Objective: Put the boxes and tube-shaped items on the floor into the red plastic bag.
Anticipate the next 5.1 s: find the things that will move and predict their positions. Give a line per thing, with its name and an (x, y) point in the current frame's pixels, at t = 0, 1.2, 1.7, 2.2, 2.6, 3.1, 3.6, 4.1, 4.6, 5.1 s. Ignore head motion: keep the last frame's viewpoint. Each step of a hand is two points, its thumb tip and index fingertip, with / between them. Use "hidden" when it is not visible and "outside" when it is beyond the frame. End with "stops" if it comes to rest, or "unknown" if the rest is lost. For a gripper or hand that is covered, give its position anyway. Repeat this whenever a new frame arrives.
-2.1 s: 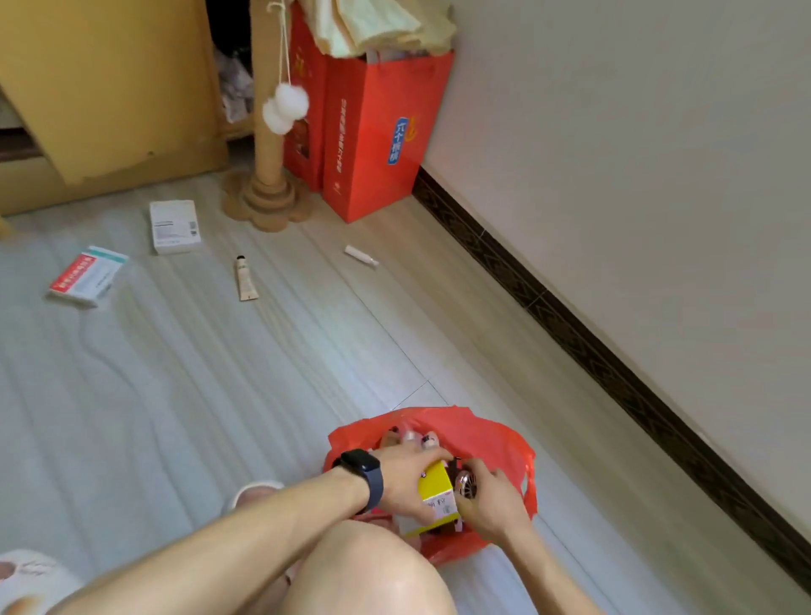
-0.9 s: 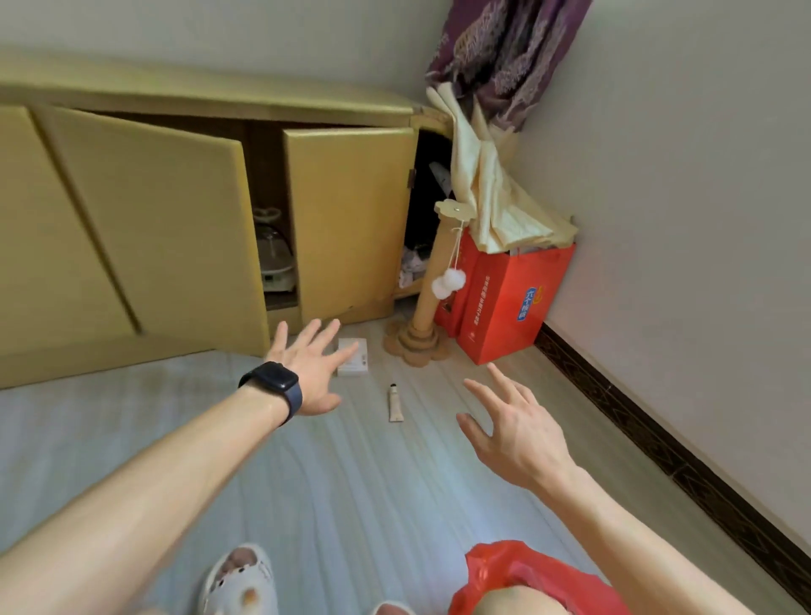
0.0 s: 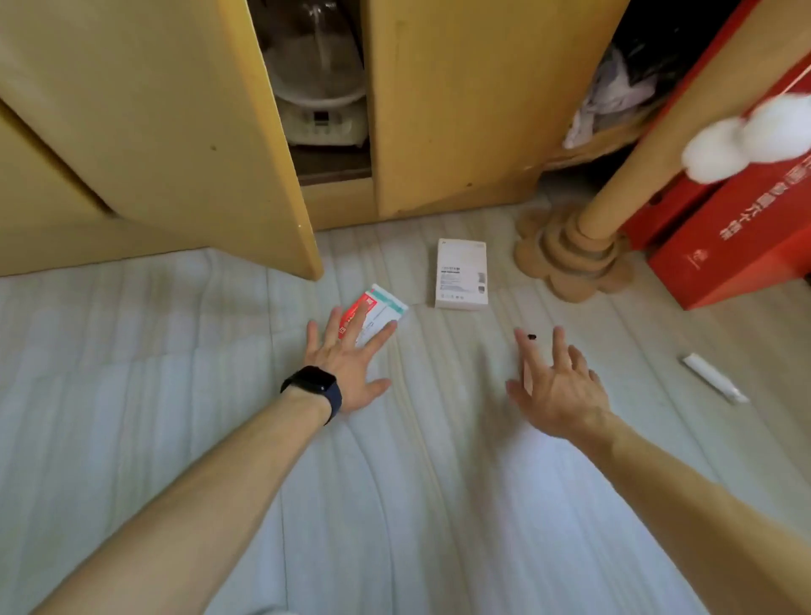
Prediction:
red and white medicine box: (374, 314) outside outside stops
cream tube with black cap: (528, 361) outside hidden hidden hidden hidden outside outside hidden hidden
right hand: (511, 378)/(524, 326) outside outside outside outside outside outside outside outside (672, 420)/(697, 372)

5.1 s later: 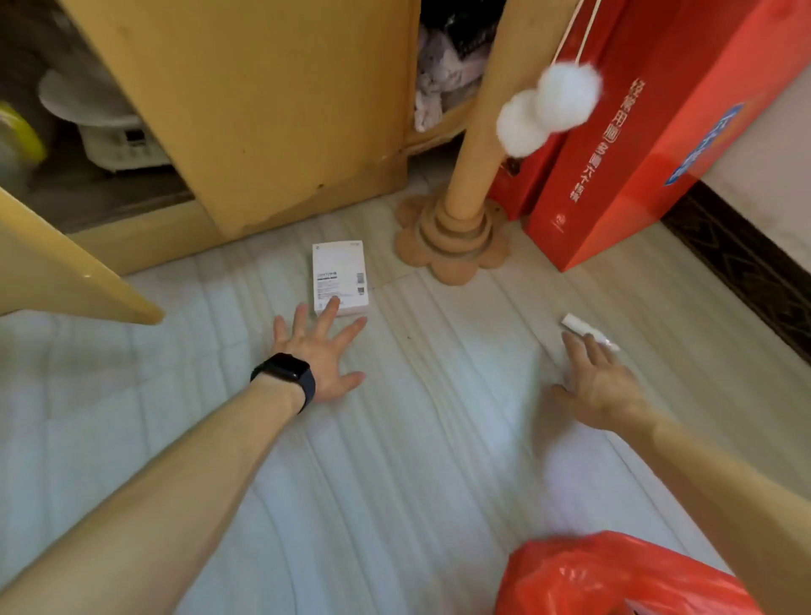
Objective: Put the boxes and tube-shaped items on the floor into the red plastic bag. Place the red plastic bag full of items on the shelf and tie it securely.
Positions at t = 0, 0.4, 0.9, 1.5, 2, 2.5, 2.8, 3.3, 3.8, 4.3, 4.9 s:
red plastic bag: (615, 578) (615, 578) (615, 578) (615, 578) (615, 578) (615, 578) (615, 578) (615, 578) outside outside outside
white box with barcode: (340, 275) (335, 280) (289, 415) (178, 586) outside hidden hidden hidden hidden hidden hidden
small white tube: (589, 332) (538, 326) (416, 432) (428, 522) outside outside outside hidden hidden hidden hidden
left hand: (364, 371)/(362, 312) (373, 331)/(362, 288) (293, 477)/(315, 425) (263, 570)/(197, 515) (366, 602)/(335, 453) outside outside outside/(637, 559) outside outside outside
right hand: (552, 384)/(570, 333) (531, 348)/(543, 315) (431, 437)/(407, 415) (445, 542)/(408, 511) outside outside outside outside outside outside outside

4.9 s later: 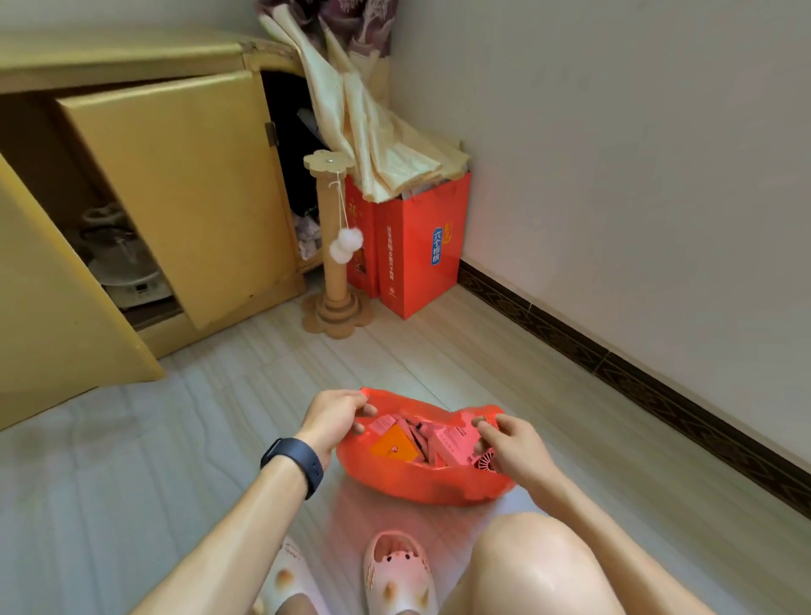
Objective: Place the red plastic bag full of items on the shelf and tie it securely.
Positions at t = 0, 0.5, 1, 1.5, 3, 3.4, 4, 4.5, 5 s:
red plastic bag: (424, 454) (416, 450) (199, 505) (46, 492) hidden hidden hidden hidden hidden
left hand: (363, 397)/(372, 401) (346, 358)/(364, 365) (93, 314)/(125, 322) outside/(6, 378) unknown
right hand: (479, 420)/(479, 439) (460, 375)/(445, 391) (250, 306)/(242, 318) (62, 353)/(54, 365) unknown

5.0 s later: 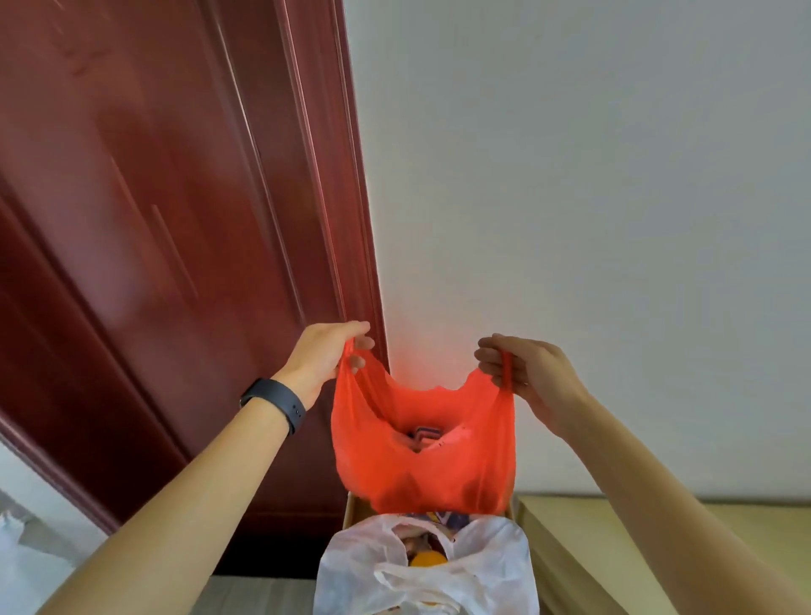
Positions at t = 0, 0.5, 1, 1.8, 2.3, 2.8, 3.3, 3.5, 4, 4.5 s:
red plastic bag: (426, 444) (444, 459) (423, 463) (420, 465) (429, 475) (425, 474) (426, 476) (422, 472) (418, 475) (419, 480)
left hand: (369, 328)/(370, 334) (378, 438)/(329, 405) (394, 432)/(395, 442) (379, 410)/(398, 430) (426, 423)/(426, 433) (430, 446)/(438, 440) (435, 454)/(430, 463) (422, 444)/(423, 448) (424, 412)/(426, 440) (405, 455)/(399, 467)
right hand: (492, 344)/(480, 352) (501, 459)/(543, 435) (454, 442)/(467, 466) (451, 420)/(446, 435) (442, 423)/(435, 444) (430, 446)/(427, 442) (441, 422)/(432, 436) (430, 450)/(436, 442) (443, 442)/(440, 429) (448, 455)/(446, 450)

